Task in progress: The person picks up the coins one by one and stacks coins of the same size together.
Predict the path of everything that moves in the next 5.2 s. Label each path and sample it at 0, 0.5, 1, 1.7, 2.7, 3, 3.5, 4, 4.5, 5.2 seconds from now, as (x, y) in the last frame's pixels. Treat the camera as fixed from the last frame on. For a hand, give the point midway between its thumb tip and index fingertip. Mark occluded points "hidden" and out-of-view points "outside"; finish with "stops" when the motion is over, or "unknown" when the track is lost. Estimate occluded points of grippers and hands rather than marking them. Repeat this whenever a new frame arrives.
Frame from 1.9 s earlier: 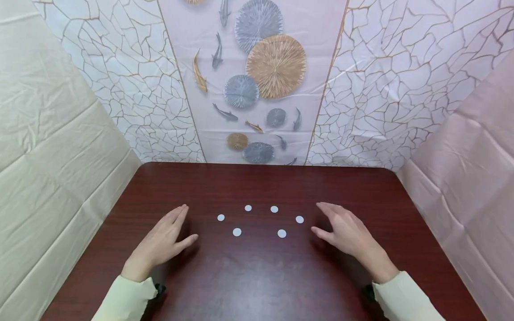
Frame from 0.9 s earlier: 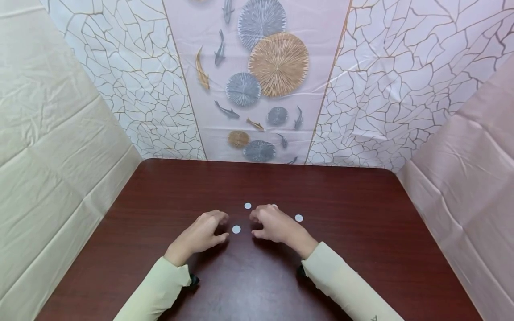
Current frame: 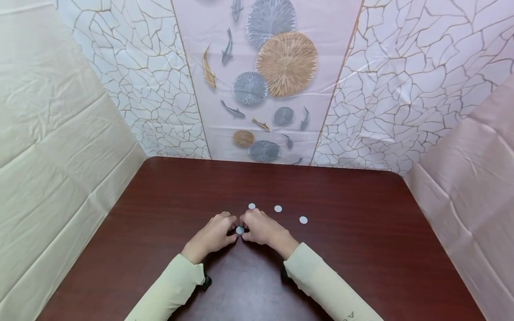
large silver coin: (286, 233) (286, 233) (286, 233) (286, 233) (286, 233) (284, 233) (282, 232) (275, 229) (258, 232) (246, 237)
right hand: (250, 231) (248, 232) (252, 239) (270, 228) (291, 232) (292, 235) (292, 233) (282, 228) (266, 232) (255, 239)

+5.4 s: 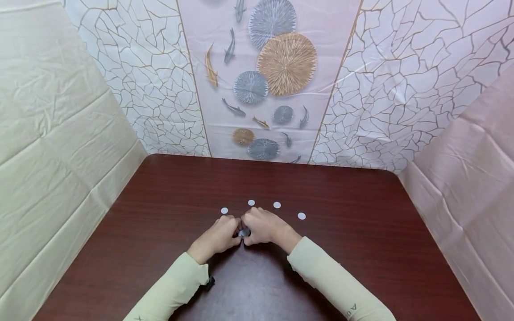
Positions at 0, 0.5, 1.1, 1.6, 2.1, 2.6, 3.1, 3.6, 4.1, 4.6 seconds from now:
right hand: (253, 235) (251, 236) (251, 236) (252, 235) (253, 234) (270, 226) (299, 216) (309, 215) stops

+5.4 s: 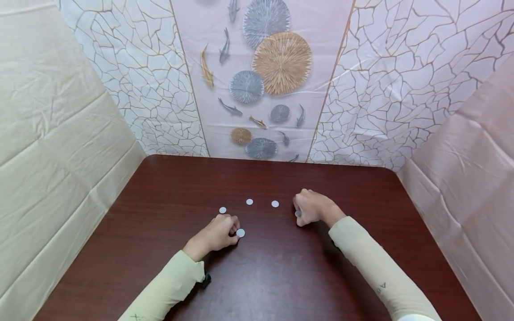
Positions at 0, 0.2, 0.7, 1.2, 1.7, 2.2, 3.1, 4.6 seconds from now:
medium silver coin: (298, 213) (298, 214) (299, 219) (303, 227) (304, 234) stops
left hand: (242, 233) (242, 233) (242, 232) (242, 233) (244, 233) (243, 233) (258, 212) (281, 204)
right hand: (306, 215) (305, 216) (306, 220) (311, 228) (312, 235) stops

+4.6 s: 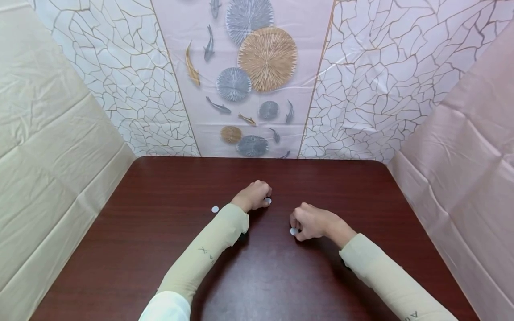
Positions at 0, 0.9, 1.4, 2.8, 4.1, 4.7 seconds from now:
medium silver coin: (268, 201) (269, 202) (271, 203) (269, 202) (277, 212) (283, 221)
left hand: (273, 201) (273, 202) (275, 202) (274, 205) (282, 215) (287, 224)

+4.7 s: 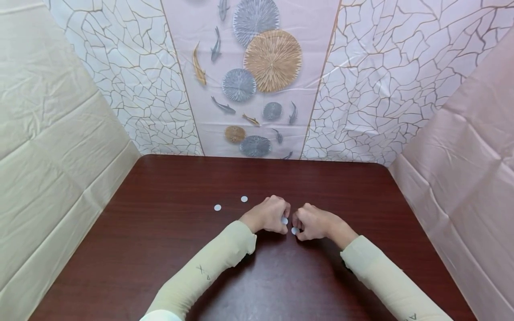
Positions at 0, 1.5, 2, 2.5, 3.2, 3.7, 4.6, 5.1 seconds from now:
medium silver coin: (285, 220) (293, 230) stops
left hand: (289, 223) (298, 231) (297, 231) (297, 229) (296, 229) (291, 223) (232, 200) (222, 204)

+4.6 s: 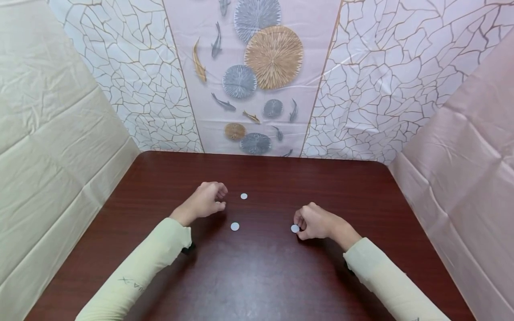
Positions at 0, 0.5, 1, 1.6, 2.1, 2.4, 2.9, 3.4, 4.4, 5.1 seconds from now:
small silver coin: (217, 205) (217, 205) (217, 205) (217, 205) (218, 205) (218, 205) (219, 205) (208, 208) (190, 224) (189, 225)
left hand: (231, 197) (221, 202) (224, 203) (225, 205) (222, 205) (222, 205) (222, 206) (213, 209) (195, 224) (196, 224)
right hand: (303, 230) (304, 231) (303, 230) (303, 230) (303, 230) (304, 231) (303, 231) (303, 231) (293, 214) (254, 196)

